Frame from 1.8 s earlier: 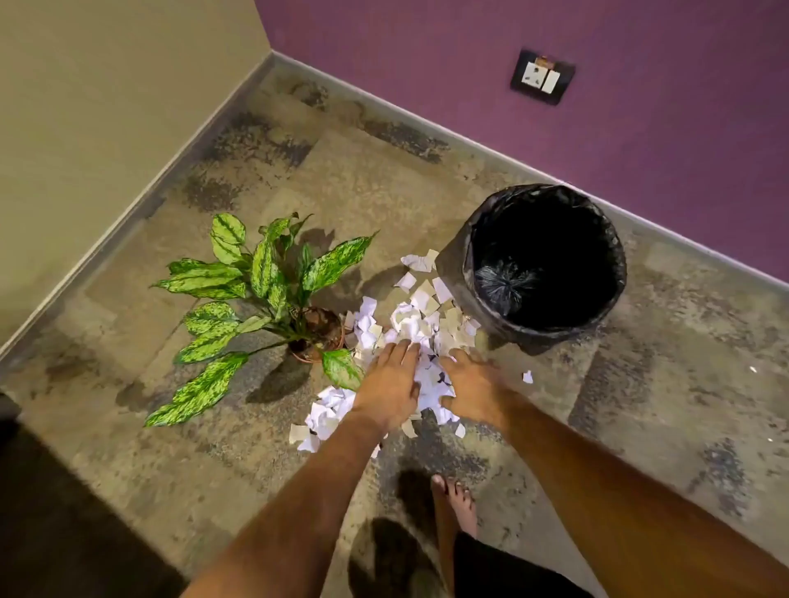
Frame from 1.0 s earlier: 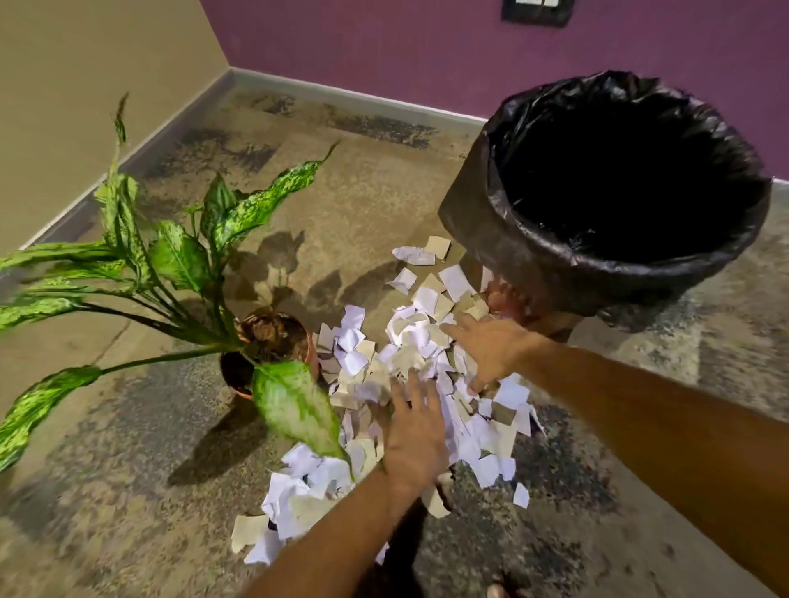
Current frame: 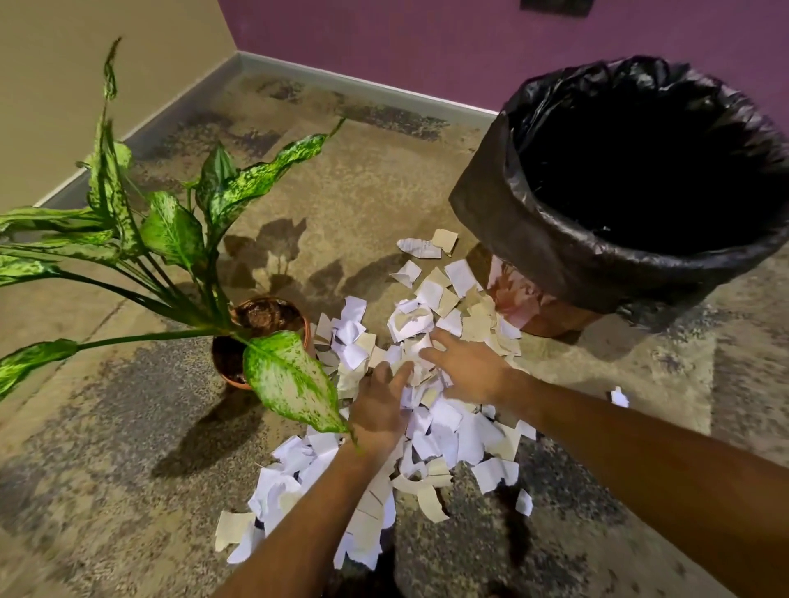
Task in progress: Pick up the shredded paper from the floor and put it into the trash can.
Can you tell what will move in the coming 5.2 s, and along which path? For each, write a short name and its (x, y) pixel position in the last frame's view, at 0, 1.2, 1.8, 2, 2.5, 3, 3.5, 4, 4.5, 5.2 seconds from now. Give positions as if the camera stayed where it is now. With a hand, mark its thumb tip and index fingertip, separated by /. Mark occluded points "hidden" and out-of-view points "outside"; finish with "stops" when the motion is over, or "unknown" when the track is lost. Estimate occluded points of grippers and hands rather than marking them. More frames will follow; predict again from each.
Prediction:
pile of shredded paper: (407, 413) (477, 416) (477, 416) (477, 416) (477, 416) (408, 403) (397, 401) (392, 393) (412, 376) (414, 376)
handful of paper scraps: (425, 351) (644, 139) hidden hidden hidden hidden hidden hidden hidden hidden
handful of paper scraps: (392, 364) (561, 213) hidden hidden hidden hidden hidden hidden hidden hidden
handful of paper scraps: hidden hidden hidden hidden hidden hidden hidden hidden (443, 392) (556, 253)
handful of paper scraps: hidden hidden hidden hidden hidden hidden hidden hidden (396, 414) (437, 334)
left hand: (413, 398)/(413, 356) (539, 236)/(549, 214) (619, 201)/(645, 137) (609, 284)/(619, 237) (494, 459)/(439, 412) (460, 475)/(379, 428) (418, 489)/(322, 451) (327, 463)/(277, 453) (407, 433)/(389, 389) (460, 356)/(464, 333)
right hand: (447, 387)/(422, 351) (680, 114)/(657, 122) (715, 135)/(688, 119) outside/(776, 172) (587, 422)/(626, 394) (477, 468)/(481, 377) (476, 462)/(487, 384) (437, 447)/(445, 373) (463, 417)/(448, 405) (599, 249)/(574, 237)

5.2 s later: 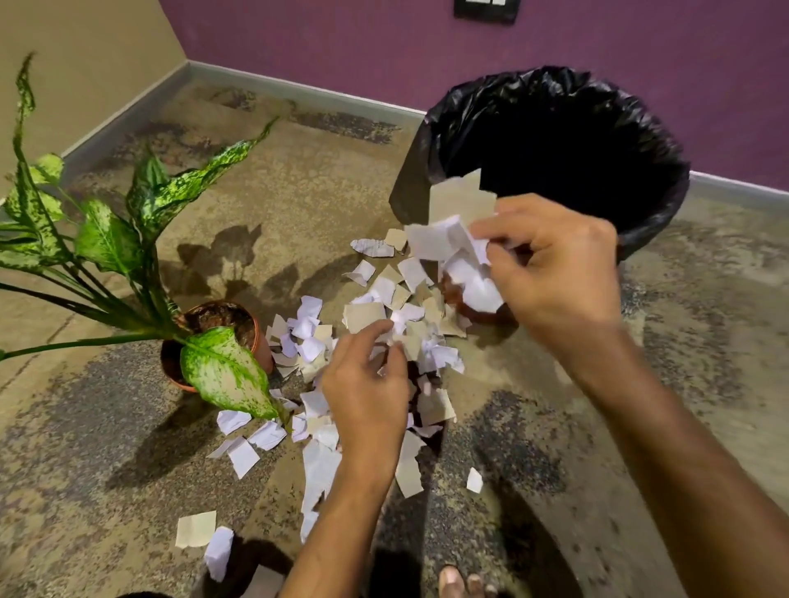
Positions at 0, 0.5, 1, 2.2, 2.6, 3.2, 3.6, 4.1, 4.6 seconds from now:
handful of paper scraps: (459, 240) (539, 170) hidden hidden hidden hidden hidden hidden hidden
handful of paper scraps: (370, 323) (470, 150) hidden hidden hidden hidden hidden hidden hidden
handful of paper scraps: hidden hidden hidden (225, 447) (238, 464) (305, 454) (371, 405) (390, 306) (519, 153)
handful of paper scraps: hidden hidden hidden (243, 541) (258, 534) (291, 494) (327, 456) (318, 431) (420, 232)
left hand: (393, 342)/(394, 320) (471, 178)/(487, 143) (463, 351)/(468, 328) (241, 495)/(184, 478) (281, 547)/(247, 485) (287, 514)/(293, 483) (330, 485)/(343, 467) (324, 433)/(324, 419) (423, 235)/(431, 216)
right hand: (494, 235)/(472, 225) (565, 176)/(543, 163) (464, 314)/(444, 296) (252, 492)/(203, 445) (275, 528)/(221, 480) (374, 483)/(349, 479) (376, 410)/(371, 412) (392, 293)/(384, 288) (536, 151)/(522, 157)

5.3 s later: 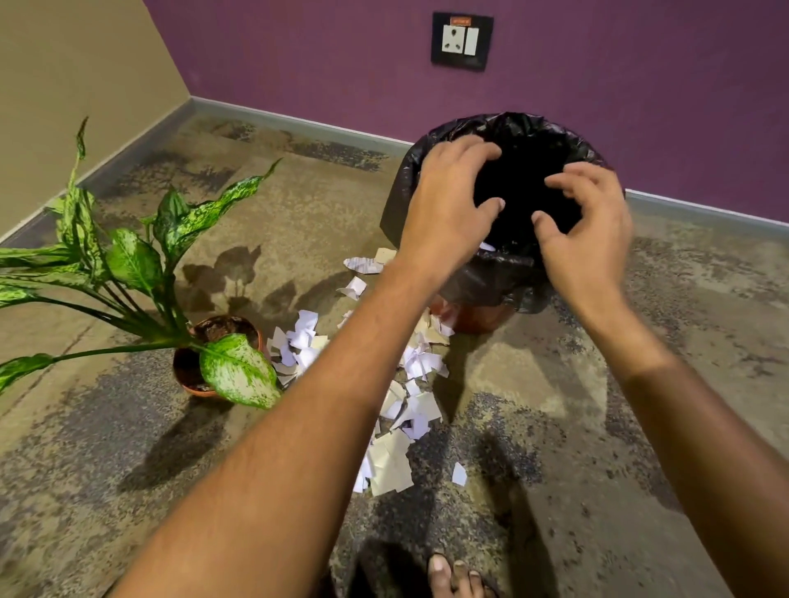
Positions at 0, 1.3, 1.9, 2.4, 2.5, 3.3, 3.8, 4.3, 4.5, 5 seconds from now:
pile of shredded paper: (401, 388) (374, 367) (373, 362) (373, 362) (373, 362) (368, 348) (358, 345) (375, 363) (416, 397) (416, 397)
handful of paper scraps: hidden hidden hidden hidden hidden hidden hidden (429, 361) (434, 339) (513, 206)
handful of paper scraps: hidden hidden hidden hidden hidden hidden (378, 393) (376, 370) (378, 359) (414, 283)
left hand: (494, 202)/(492, 160) (403, 462)/(354, 412) (421, 474)/(381, 402) (418, 477)/(380, 402) (417, 477)/(382, 401) (405, 455)/(382, 395) (362, 400)/(373, 374) (363, 378)/(366, 352) (367, 375)/(367, 346) (414, 290)/(408, 266)
right hand: (532, 219)/(540, 188) (426, 458)/(419, 406) (438, 436)/(453, 383) (436, 428)/(453, 381) (438, 430)/(454, 379) (436, 447)/(429, 379) (424, 401)/(402, 379) (438, 367)/(416, 350) (453, 335)/(422, 317) (526, 203)/(514, 170)

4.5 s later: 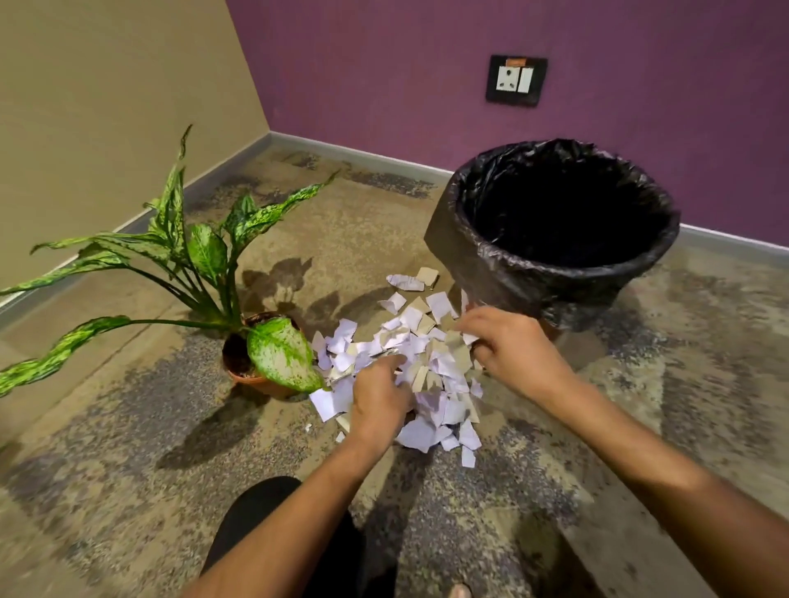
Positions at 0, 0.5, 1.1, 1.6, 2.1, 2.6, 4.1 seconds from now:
pile of shredded paper: (413, 364) (413, 364) (413, 364) (413, 364) (409, 361) (401, 357) (429, 375)
handful of paper scraps: (466, 345) (555, 220) hidden hidden hidden hidden hidden
handful of paper scraps: (409, 365) (450, 284) (537, 193) hidden hidden hidden hidden
handful of paper scraps: hidden hidden hidden hidden hidden (433, 397) (539, 209)
handful of paper scraps: hidden hidden hidden hidden hidden (406, 407) (471, 215)
left hand: (397, 379)/(400, 351) (449, 291)/(445, 268) (531, 198)/(539, 184) (503, 302)/(503, 272) (422, 456)/(403, 386) (398, 403)/(408, 385) (455, 230)/(465, 211)
right hand: (486, 344)/(455, 323) (568, 217)/(557, 187) (573, 243)/(572, 228) (467, 434)/(472, 376) (450, 440)/(431, 384) (458, 413)/(435, 384) (530, 228)/(548, 193)

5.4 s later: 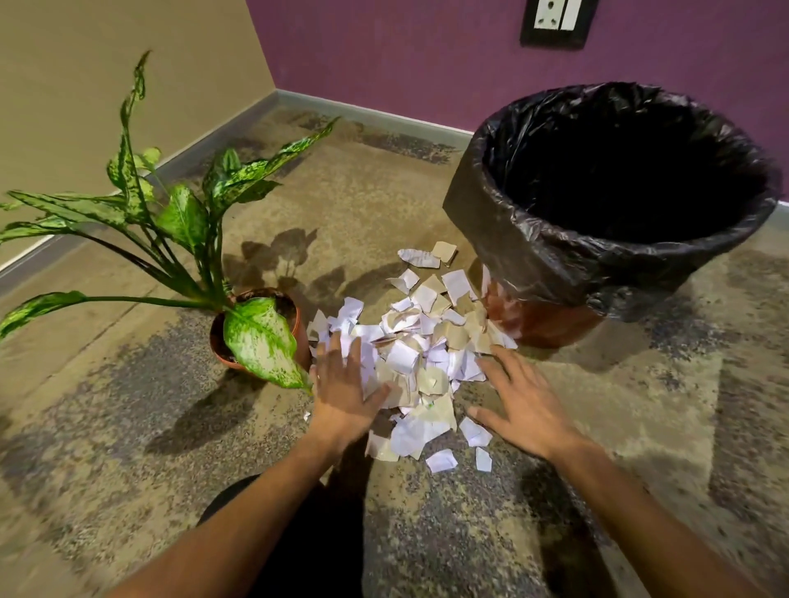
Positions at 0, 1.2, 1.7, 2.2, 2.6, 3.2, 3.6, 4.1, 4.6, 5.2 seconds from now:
pile of shredded paper: (413, 358) (450, 423) (456, 433) (447, 437) (458, 446) (458, 446) (458, 446) (458, 446) (452, 442) (451, 442)
handful of paper scraps: hidden hidden hidden (487, 398) (502, 359) (594, 194) hidden hidden hidden hidden
handful of paper scraps: hidden hidden hidden (428, 395) (434, 360) (491, 278) (566, 172) hidden hidden hidden
left hand: (394, 383)/(354, 339) (463, 435)/(452, 376) (442, 439)/(422, 365) (411, 404)/(425, 398) (427, 362)/(427, 362) (473, 294)/(477, 302) (559, 168)/(558, 173) (508, 217)/(504, 190) (449, 511)/(416, 408) (394, 449)/(409, 428)
right hand: (470, 406)/(481, 355) (479, 420)/(471, 380) (525, 445)/(517, 360) (509, 411)/(481, 392) (513, 354)/(503, 336) (623, 176)/(606, 153) (641, 211)/(625, 179) (520, 407)/(521, 366) (473, 494)/(462, 408) (521, 435)/(497, 394)

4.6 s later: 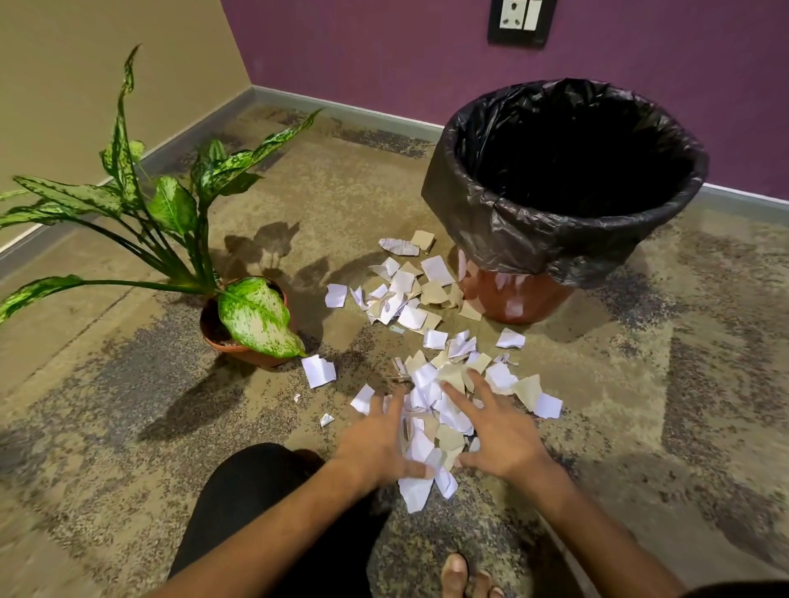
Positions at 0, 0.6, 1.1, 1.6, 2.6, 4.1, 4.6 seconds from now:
handful of paper scraps: hidden (474, 385) (540, 247) (549, 198) hidden hidden hidden
handful of paper scraps: hidden (402, 403) (420, 371) (412, 382) (575, 205) hidden hidden
handful of paper scraps: hidden hidden hidden hidden (436, 425) (549, 208) (570, 162)
handful of paper scraps: hidden hidden hidden hidden hidden (422, 376) (463, 312)
left hand: (434, 470)/(401, 382) (381, 418)/(395, 399) (425, 386)/(416, 328) (423, 408)/(411, 340) (618, 178)/(615, 78) (423, 374)/(423, 363) (460, 313)/(458, 311)
right hand: (455, 456)/(443, 378) (496, 399)/(474, 365) (553, 230)/(544, 223) (576, 155)/(555, 152) (436, 465)/(438, 393) (595, 201)/(566, 175) (600, 149)/(577, 131)

